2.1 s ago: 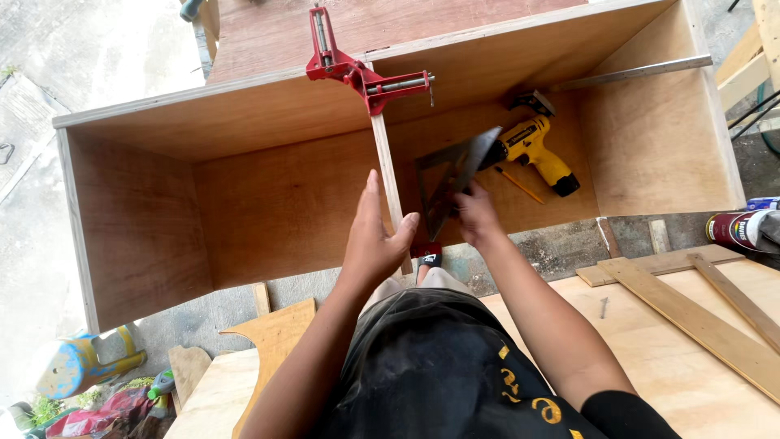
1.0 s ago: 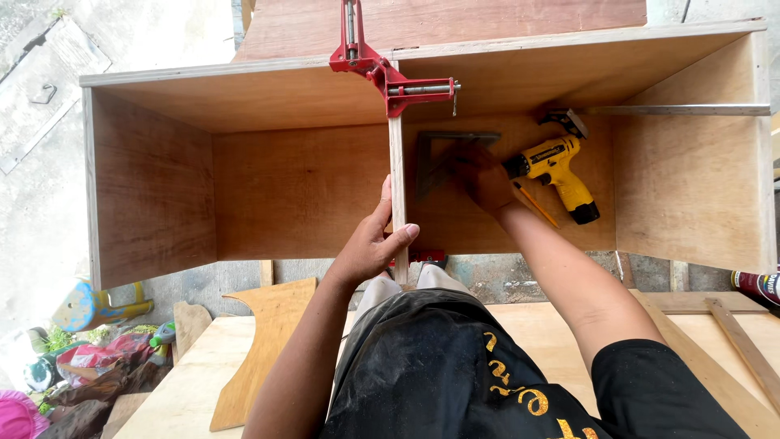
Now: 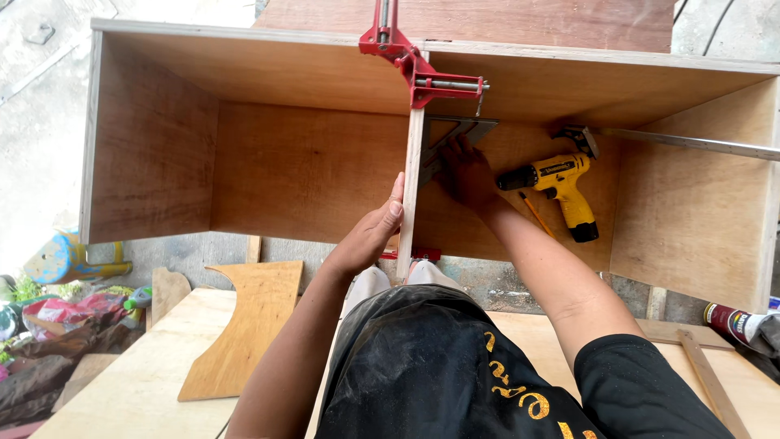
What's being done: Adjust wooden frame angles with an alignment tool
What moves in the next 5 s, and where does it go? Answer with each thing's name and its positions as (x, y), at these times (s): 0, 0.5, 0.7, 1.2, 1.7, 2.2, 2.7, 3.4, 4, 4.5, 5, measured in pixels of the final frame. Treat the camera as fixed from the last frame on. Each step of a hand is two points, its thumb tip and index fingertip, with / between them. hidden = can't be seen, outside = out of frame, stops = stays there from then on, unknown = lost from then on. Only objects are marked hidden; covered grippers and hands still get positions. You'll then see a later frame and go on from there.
grey metal triangular speed square: (448, 140) (473, 130) (474, 134) (471, 129) (450, 139) (453, 135) (457, 120) (455, 118) (469, 109) stops
left hand: (401, 201)/(404, 169) (389, 193)/(408, 181) (390, 190)/(413, 192) (385, 188)/(405, 176) (376, 189)/(405, 176) (383, 196)/(403, 177) (402, 187)/(409, 158) (440, 205)/(413, 150) stops
right hand: (438, 175)/(438, 146) (446, 169)/(442, 137) (448, 169)/(444, 144) (445, 169)/(440, 142) (436, 176)/(433, 143) (439, 172)/(436, 137) (445, 156)/(446, 124) (430, 147)/(437, 135) (433, 140)/(437, 132) stops

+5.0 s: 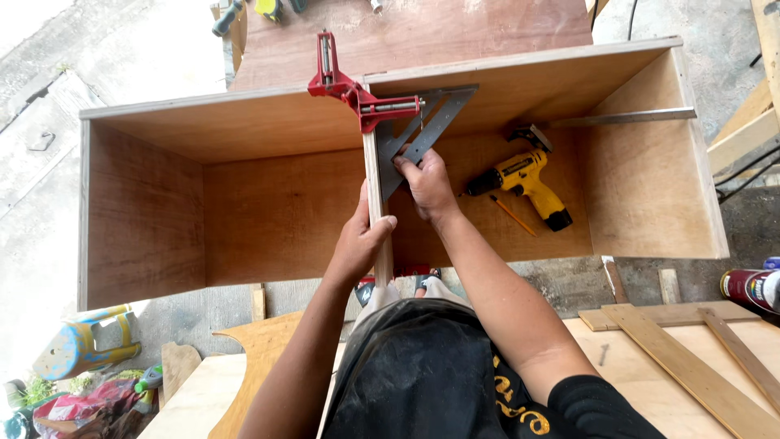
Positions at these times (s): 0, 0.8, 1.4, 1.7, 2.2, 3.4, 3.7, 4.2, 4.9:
grey metal triangular speed square: (414, 129) (417, 135) (423, 132) (420, 130) (422, 129) (298, 197) (283, 203) (340, 160) (341, 133)
left hand: (397, 215)/(371, 170) (400, 233)/(371, 188) (400, 229)/(373, 193) (395, 224)/(369, 191) (395, 224)/(370, 193) (326, 233)/(325, 186) (289, 209)/(286, 186) (347, 164)/(349, 147) (347, 132)/(346, 117)
right hand: (390, 157)/(392, 147) (397, 163)/(400, 152) (403, 160)/(404, 152) (402, 159)/(404, 149) (402, 159)/(404, 148) (356, 247)/(319, 214) (332, 265)/(317, 242) (387, 255)/(382, 223) (390, 257)/(384, 224)

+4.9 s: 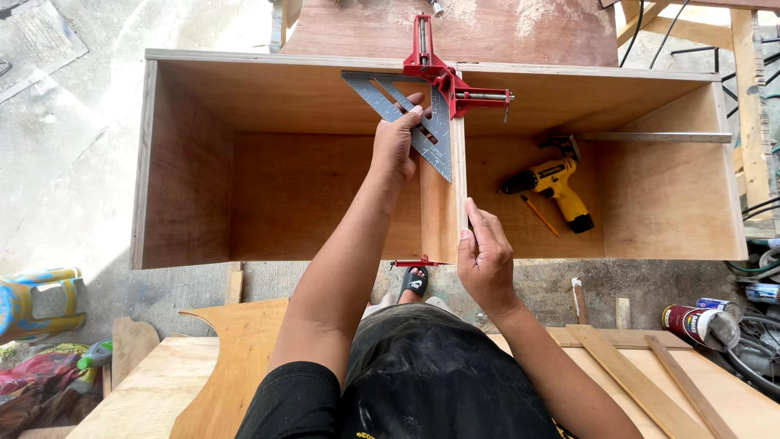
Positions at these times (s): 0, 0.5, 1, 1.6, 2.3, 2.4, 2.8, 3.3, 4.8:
grey metal triangular speed square: (412, 110) (413, 111) (412, 115) (414, 114) (414, 118) (417, 118) (415, 118) (382, 161) (398, 156)
left hand: (421, 109)/(419, 95) (423, 110)/(420, 93) (423, 112)/(418, 95) (428, 105)/(422, 99) (423, 106)/(417, 95) (424, 109)/(420, 94) (425, 108)/(420, 98) (393, 154)/(381, 159) (396, 153)/(392, 176)
right hand: (469, 230)/(467, 198) (471, 231)/(468, 201) (472, 231)/(470, 200) (474, 231)/(471, 200) (466, 231)/(465, 200) (463, 230)/(464, 201) (454, 219)/(464, 195) stops

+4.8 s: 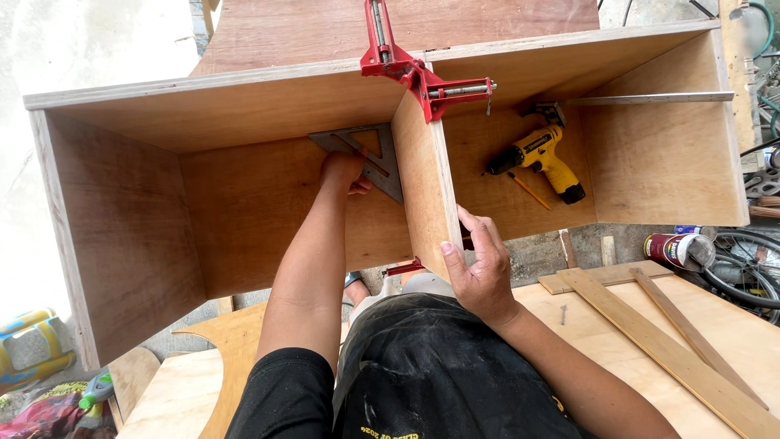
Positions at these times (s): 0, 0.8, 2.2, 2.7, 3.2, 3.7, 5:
grey metal triangular speed square: (368, 152) (373, 152) (372, 170) (752, 198) (505, 188) (451, 166) (443, 137)
left hand: (365, 149)/(366, 175) (363, 151)/(362, 177) (338, 179)/(331, 182) (645, 195)/(592, 223) (402, 146)/(413, 174) (404, 226)/(406, 208) (403, 231)/(402, 207)
right hand: (448, 241)/(457, 203) (450, 242)/(457, 206) (533, 215)/(502, 208) (571, 236)/(571, 209) (474, 202)/(475, 202) (436, 181)/(439, 200) (430, 158)/(430, 176)

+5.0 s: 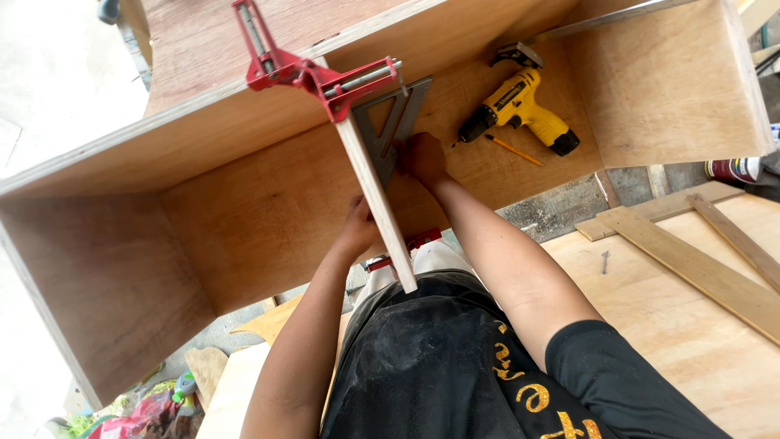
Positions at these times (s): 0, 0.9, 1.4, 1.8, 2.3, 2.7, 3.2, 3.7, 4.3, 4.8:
left hand: (385, 223)/(382, 197) (371, 225)/(375, 184) (369, 260)/(377, 224) (399, 270)/(387, 231) (396, 265)/(390, 229) (424, 271)/(383, 228) (418, 261)/(377, 218) (415, 262)/(378, 215) (426, 255)/(392, 224) (404, 274)/(387, 238)
right hand: (398, 141)/(402, 160) (396, 158)/(401, 162) (446, 213)/(442, 212) (439, 225)/(435, 218) (426, 254)/(425, 236) (429, 254)/(426, 236) (431, 249)/(427, 228) (427, 240)/(425, 234) (464, 194)/(461, 187) (514, 132)/(535, 111)

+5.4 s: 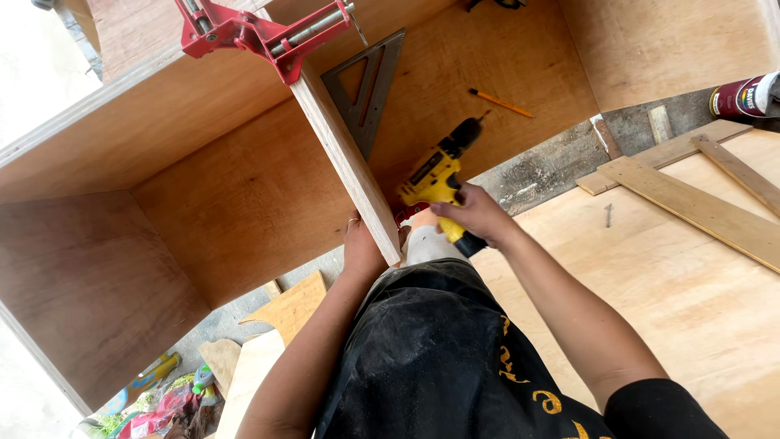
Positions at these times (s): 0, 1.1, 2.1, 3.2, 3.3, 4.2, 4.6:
yellow cordless drill: (439, 180) (422, 197) (421, 168) (437, 127) stops
combination square with steel ruler and black head: (497, 4) (497, 4) (497, 4) (512, 66) (519, 55) (537, 72) (537, 72)
left hand: (407, 234)/(387, 216) (403, 230)/(387, 221) (400, 233)/(388, 226) (400, 231)/(384, 223) (402, 233)/(385, 223) (402, 234)/(371, 192) (397, 259)/(380, 206)
right hand: (430, 207)/(433, 199) (409, 207)/(429, 206) (409, 190)/(427, 174) (505, 110)/(499, 88) (513, 92)/(506, 77) (430, 206)/(425, 190) (398, 207)/(389, 198)

